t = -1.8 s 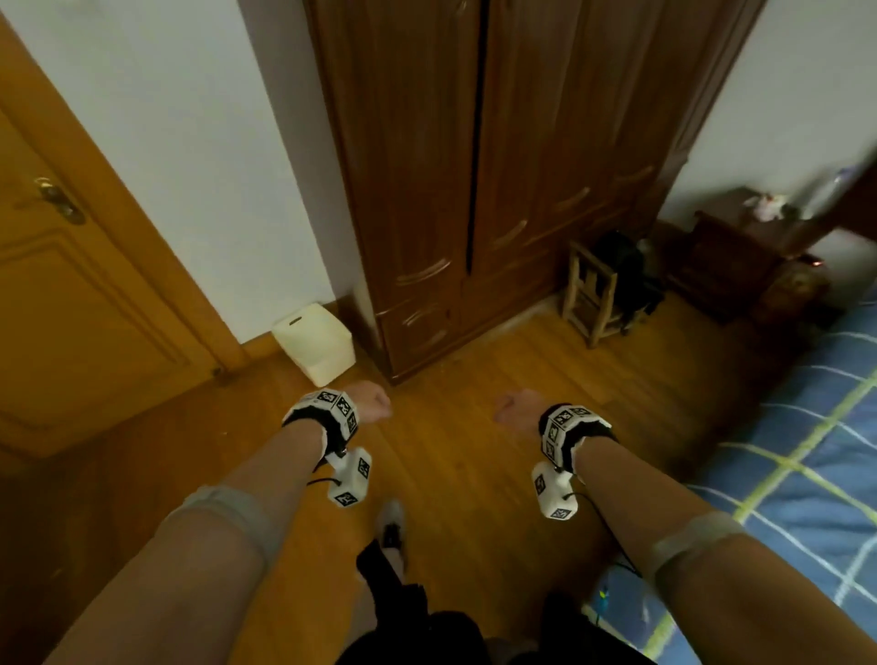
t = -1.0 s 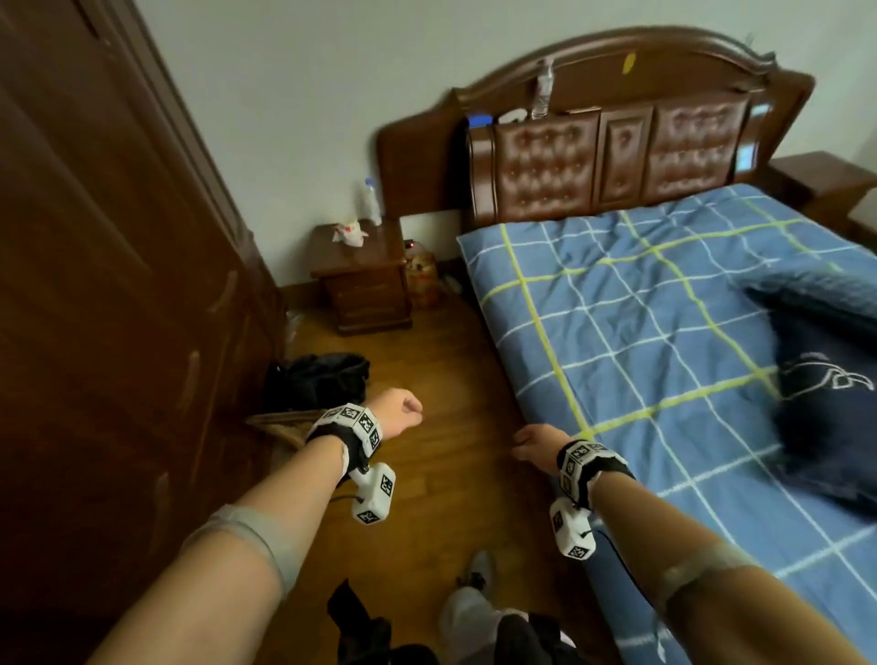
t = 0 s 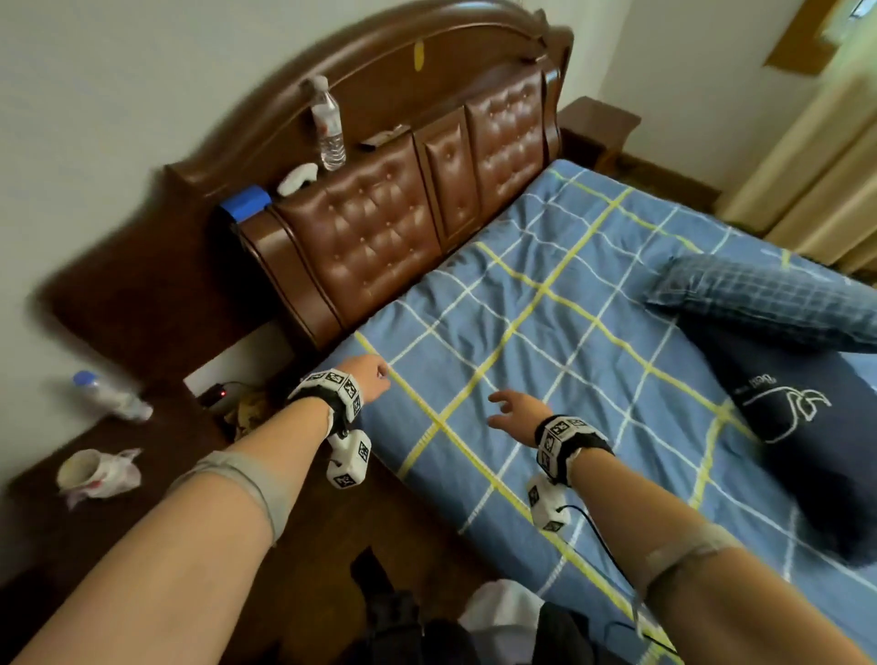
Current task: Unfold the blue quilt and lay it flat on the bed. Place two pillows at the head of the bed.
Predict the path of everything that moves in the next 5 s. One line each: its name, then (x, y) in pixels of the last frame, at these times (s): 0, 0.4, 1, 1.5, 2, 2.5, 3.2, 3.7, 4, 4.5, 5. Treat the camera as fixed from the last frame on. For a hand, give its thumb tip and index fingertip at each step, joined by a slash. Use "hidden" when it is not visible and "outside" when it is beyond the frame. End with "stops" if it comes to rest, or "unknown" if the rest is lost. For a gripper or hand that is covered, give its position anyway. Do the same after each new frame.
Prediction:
blue quilt with yellow and white grid: (630, 350) (630, 350) (458, 352) (427, 326) (458, 337) (653, 377) stops
left hand: (388, 383)/(385, 379) (349, 340)/(349, 332) (360, 375)/(340, 369) (300, 355)/(286, 349) (313, 371)/(317, 363) (423, 325)/(432, 319) (673, 460)/(678, 456) (802, 485)/(808, 477) (803, 473)/(805, 460) outside (796, 395)/(792, 361)
right hand: (487, 422)/(491, 401) (417, 361)/(431, 344) (366, 419)/(390, 384) (334, 386)/(333, 382) (336, 413)/(349, 407) (472, 362)/(491, 351) (698, 585)/(722, 592) (827, 620)/(848, 617) outside outside outside

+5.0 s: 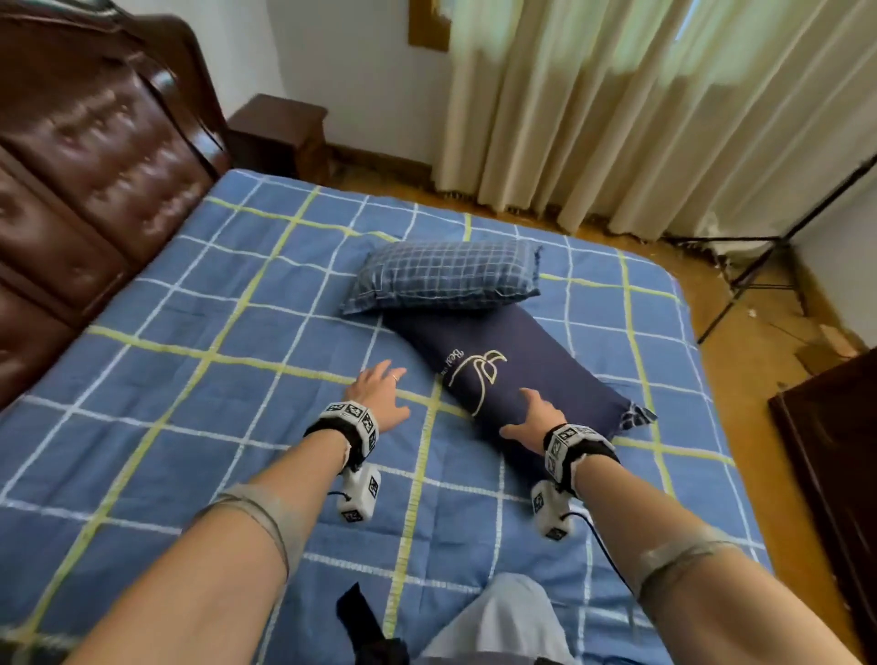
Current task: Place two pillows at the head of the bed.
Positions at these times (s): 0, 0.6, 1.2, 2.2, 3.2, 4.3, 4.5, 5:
navy pillow with gold motif: (510, 373) (519, 375) (458, 389) (351, 478) (135, 410) (55, 366) (73, 370) (25, 342)
left hand: (406, 408)/(402, 367) (459, 437)/(447, 415) (352, 464)/(337, 440) (269, 530)/(257, 502) outside outside outside outside
right hand: (500, 434)/(525, 394) (523, 444)/(529, 412) (413, 440)/(414, 423) (358, 539)/(384, 525) (142, 437)/(158, 447) outside/(49, 442) outside/(61, 454) outside

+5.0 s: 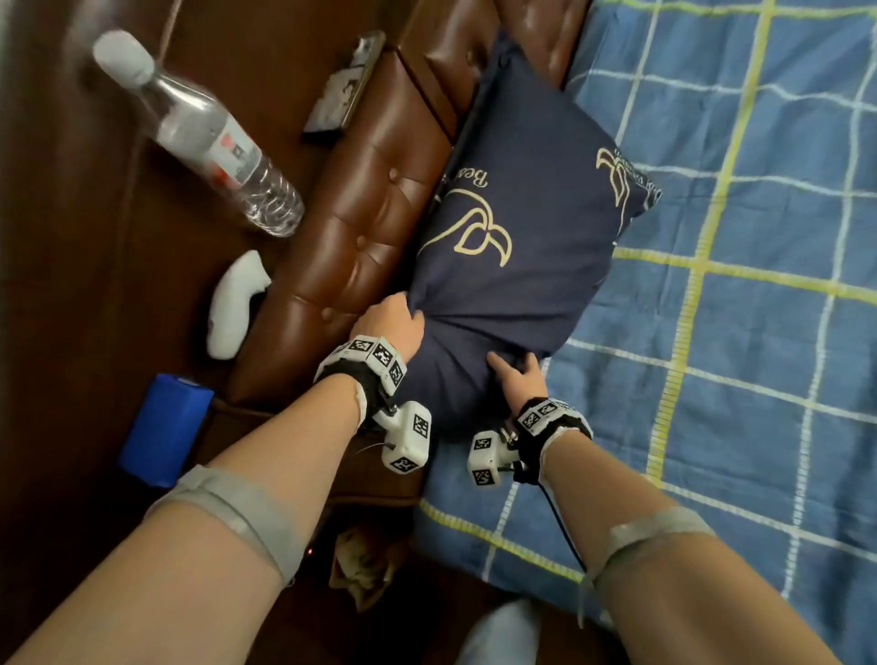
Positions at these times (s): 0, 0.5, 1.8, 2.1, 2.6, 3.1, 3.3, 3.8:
navy pillow with gold motif: (510, 254) (510, 264) (472, 258) stops
left hand: (418, 307)/(409, 310) (470, 372)/(407, 324) outside outside outside outside outside outside
right hand: (488, 353)/(508, 349) (498, 396)/(531, 412) outside outside outside outside outside outside

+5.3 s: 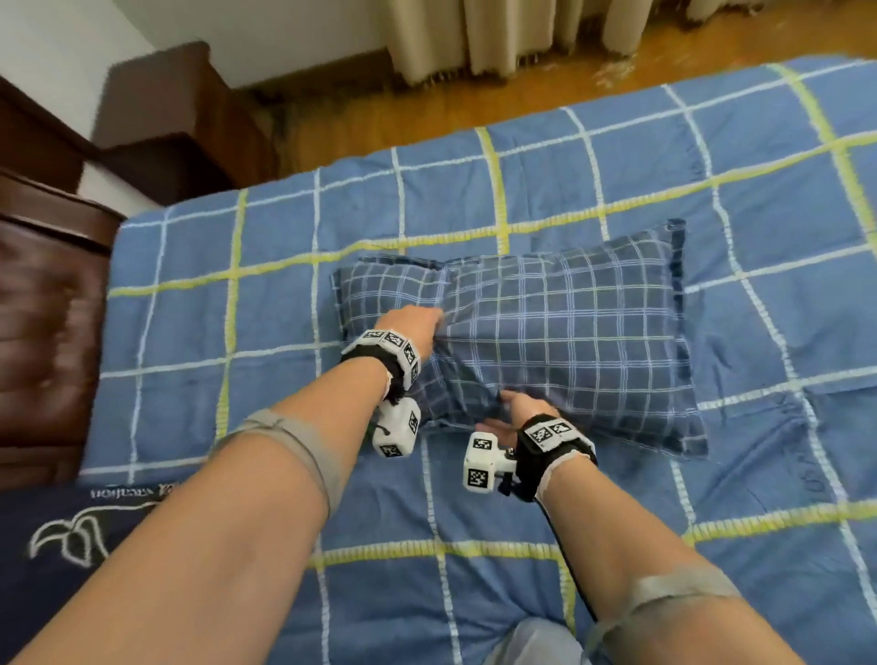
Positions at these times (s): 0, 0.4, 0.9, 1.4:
blue checked pillow: (521, 336) (147, 314) (41, 401) (2, 376)
left hand: (423, 338)/(432, 335) (101, 358)/(109, 342) outside outside
right hand: (498, 398)/(513, 405) (148, 357)/(244, 337) (49, 494)/(150, 460) (43, 459)/(60, 442)

